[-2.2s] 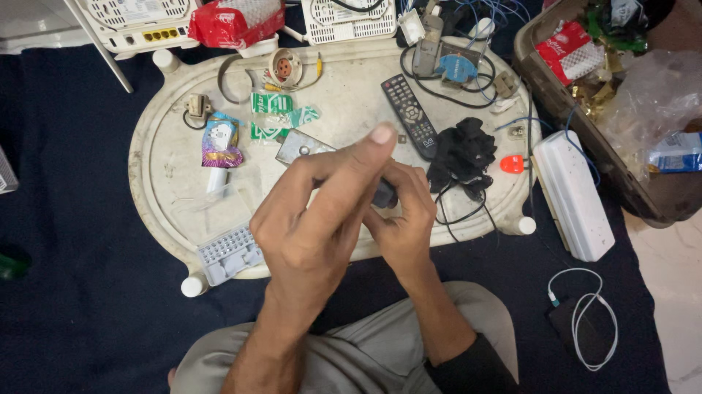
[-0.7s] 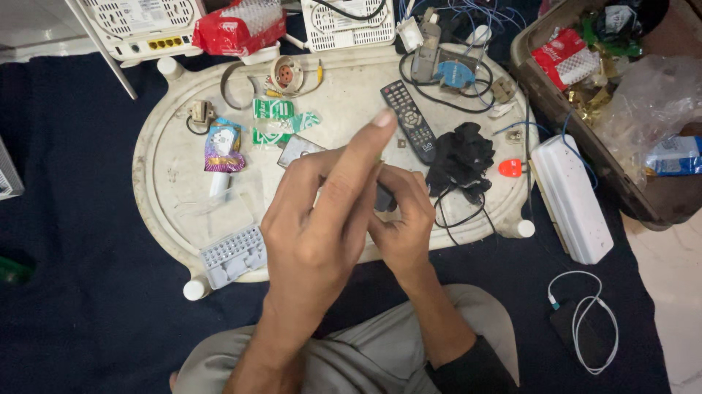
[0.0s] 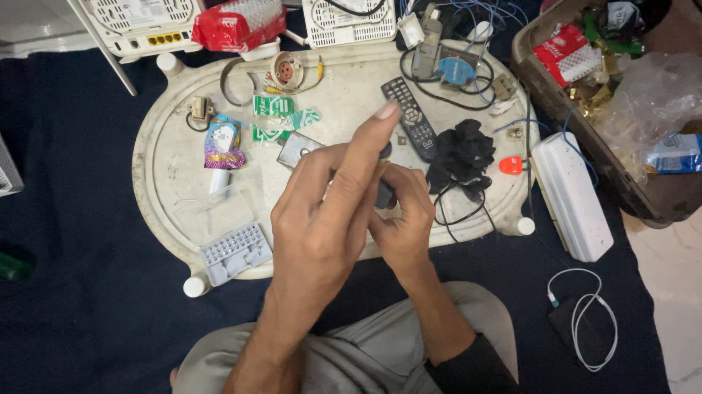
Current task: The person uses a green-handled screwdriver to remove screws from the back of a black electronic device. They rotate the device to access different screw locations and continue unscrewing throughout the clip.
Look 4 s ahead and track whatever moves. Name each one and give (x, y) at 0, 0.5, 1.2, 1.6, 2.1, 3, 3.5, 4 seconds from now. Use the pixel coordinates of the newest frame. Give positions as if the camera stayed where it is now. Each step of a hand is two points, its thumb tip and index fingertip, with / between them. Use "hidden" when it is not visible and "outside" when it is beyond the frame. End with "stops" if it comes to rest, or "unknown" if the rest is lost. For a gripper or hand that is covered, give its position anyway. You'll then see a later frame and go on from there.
green-handled screwdriver: (383, 152) (280, 145) (283, 193) (274, 174) (273, 185) (284, 190) (285, 198) (289, 202)
left hand: (378, 166)/(382, 115) (307, 148)/(247, 108) (313, 175)/(274, 160) (306, 161)/(281, 147) (309, 165)/(279, 148) (316, 173)/(283, 150) (312, 182)/(280, 166) (313, 186)/(289, 173)
right hand: (355, 197)/(379, 166) (346, 204)/(373, 161) (349, 197)/(372, 160) (358, 201)/(379, 153) (360, 200)/(383, 153) (365, 197)/(397, 146) (361, 205)/(380, 168) (364, 204)/(379, 186)

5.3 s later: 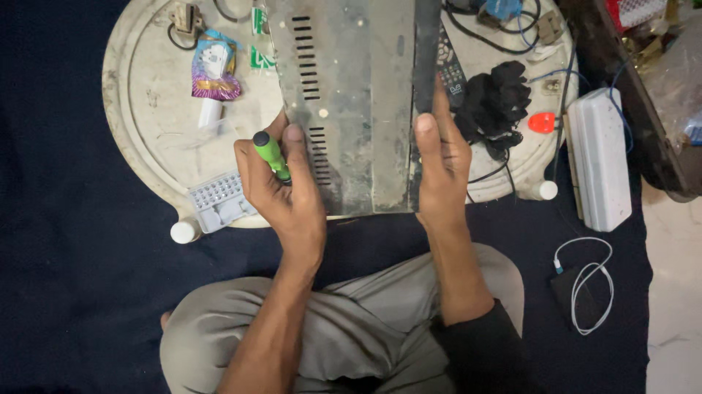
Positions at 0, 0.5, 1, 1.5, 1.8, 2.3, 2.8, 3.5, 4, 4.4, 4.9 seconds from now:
black set-top box with metal casing: (356, 98) (352, 101) (363, 93) (356, 113) (338, 133) (337, 130) (346, 130) stops
green-handled screwdriver: (275, 161) (271, 157) (294, 153) (277, 141) (273, 117) (278, 123) (264, 123) (261, 129) (267, 129) (261, 113) (264, 116)
left hand: (293, 133)/(284, 114) (292, 132)/(285, 113) (317, 135)/(305, 120) (309, 115)/(287, 96) (307, 94)/(282, 70) (307, 102)/(287, 78) (294, 100)/(281, 88) (288, 102)/(278, 95) (288, 105)/(277, 88) (290, 90)/(285, 91) (282, 96)/(289, 89)
right hand: (423, 121)/(429, 77) (416, 120)/(426, 76) (386, 146)/(438, 71) (375, 165)/(392, 91) (364, 175)/(356, 114) (364, 172)/(351, 109) (369, 172)/(378, 124) (372, 174)/(379, 126) (370, 172)/(379, 122) (370, 174)/(376, 120) (364, 163)/(376, 110)

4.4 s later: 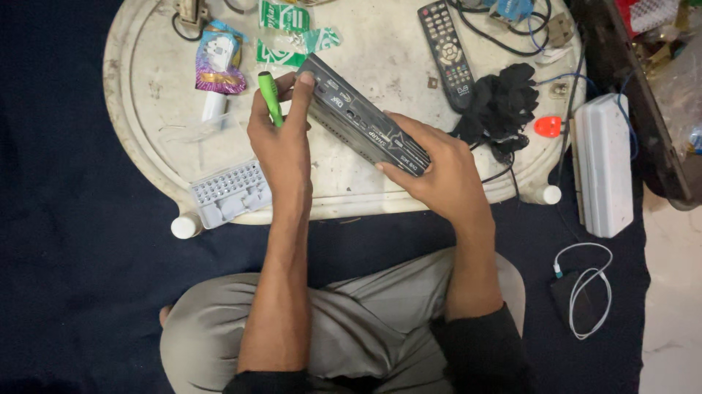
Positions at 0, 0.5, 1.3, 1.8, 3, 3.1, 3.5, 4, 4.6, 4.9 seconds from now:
black set-top box with metal casing: (362, 118) (359, 117) (360, 111) (364, 105) (365, 102) (361, 102) (373, 107) (392, 115) (391, 106) (394, 114)
green-handled screwdriver: (271, 101) (274, 104) (262, 113) (261, 109) (260, 132) (256, 134) (268, 154) (320, 197) (346, 173) (361, 158)
left hand: (304, 77)/(296, 78) (294, 83)/(299, 75) (276, 95)/(271, 79) (320, 91)/(281, 63) (318, 109)/(285, 100) (316, 110)/(279, 97) (314, 131)/(291, 123) (340, 171)/(340, 185) (369, 157)/(368, 162) (397, 148)/(375, 122)
right hand: (381, 167)/(390, 112) (376, 156)/(392, 102) (385, 141)/(398, 99) (401, 143)/(432, 95) (397, 131)/(445, 80) (397, 131)/(444, 78) (394, 148)/(452, 88) (418, 135)/(461, 97) (438, 129)/(469, 100) (457, 131)/(489, 101)

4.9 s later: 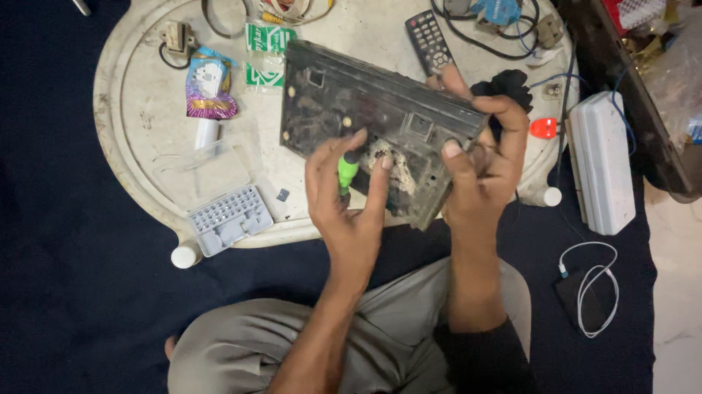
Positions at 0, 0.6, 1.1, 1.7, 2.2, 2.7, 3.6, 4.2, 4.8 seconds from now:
black set-top box with metal casing: (378, 129) (369, 151) (370, 148) (371, 146) (367, 146) (363, 142) (369, 140) (363, 140) (359, 137)
green-handled screwdriver: (347, 176) (350, 167) (349, 157) (335, 157) (330, 160) (332, 156) (364, 175) (375, 180) (376, 178)
left hand: (384, 163)/(359, 138) (382, 154)/(372, 113) (377, 151)/(372, 110) (377, 152)/(371, 115) (372, 152)/(364, 116) (371, 145)/(365, 110) (391, 157)/(386, 131) (393, 159)/(389, 137) (422, 176)/(392, 143)
right hand: (445, 143)/(476, 111) (423, 172)/(467, 122) (416, 159)/(450, 115) (444, 152)/(441, 117) (382, 169)/(429, 109) (406, 159)/(421, 97) (393, 171)/(451, 71) (389, 191)/(435, 86) (376, 193)/(431, 86)

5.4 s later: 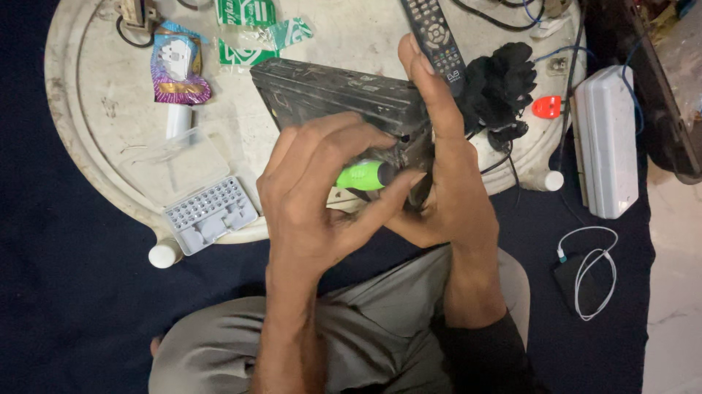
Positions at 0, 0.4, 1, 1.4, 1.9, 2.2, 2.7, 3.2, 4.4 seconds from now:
green-handled screwdriver: (359, 177) (359, 180) (362, 180) (368, 174) (375, 184) (371, 184) (370, 174) stops
left hand: (410, 177)/(380, 141) (394, 176)/(377, 144) (404, 181)/(376, 153) (406, 184)/(376, 150) (411, 190)/(388, 156) (382, 182)/(397, 136) (409, 178)/(389, 140) (413, 173)/(390, 147) (403, 173)/(388, 130)
right hand: (360, 188)/(424, 69) (353, 196)/(417, 75) (370, 176)/(409, 84) (367, 184)/(413, 83) (373, 194)/(457, 59) (380, 196)/(420, 74) (375, 194)/(411, 80) (383, 187)/(411, 75) (376, 180)/(422, 77)

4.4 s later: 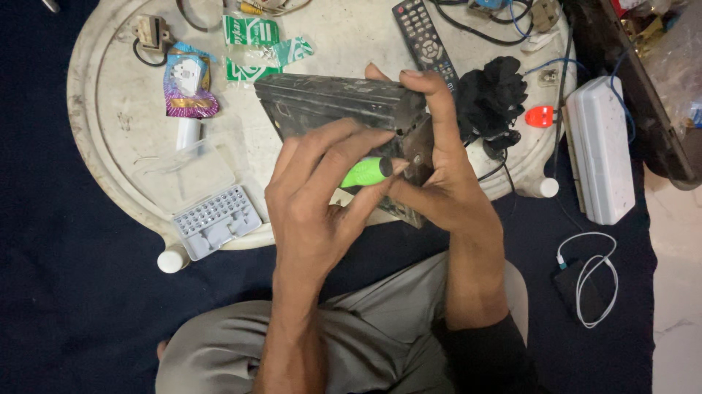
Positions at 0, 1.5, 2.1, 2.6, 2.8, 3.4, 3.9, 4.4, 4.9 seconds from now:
black set-top box with metal casing: (351, 134) (342, 138) (346, 142) (355, 148) (364, 156) (375, 136) (349, 118) (337, 122) (330, 130)
green-handled screwdriver: (362, 172) (331, 180) (304, 168) (238, 158) (212, 169) (209, 191) (204, 186) (204, 173) (211, 171)
left hand: (394, 175)/(378, 135) (357, 169)/(370, 140) (343, 151)/(349, 121) (251, 135)/(240, 104) (220, 146)/(183, 114) (232, 143)/(217, 121) (230, 136)/(218, 125) (229, 135)/(221, 119) (229, 143)/(231, 134)
right hand: (371, 183)/(408, 87) (359, 198)/(386, 120) (370, 185)/(406, 107) (410, 174)/(461, 104) (441, 179)/(503, 99) (477, 150)/(541, 75) (469, 118)/(477, 55) (430, 112)/(431, 75) (411, 120)/(418, 91)

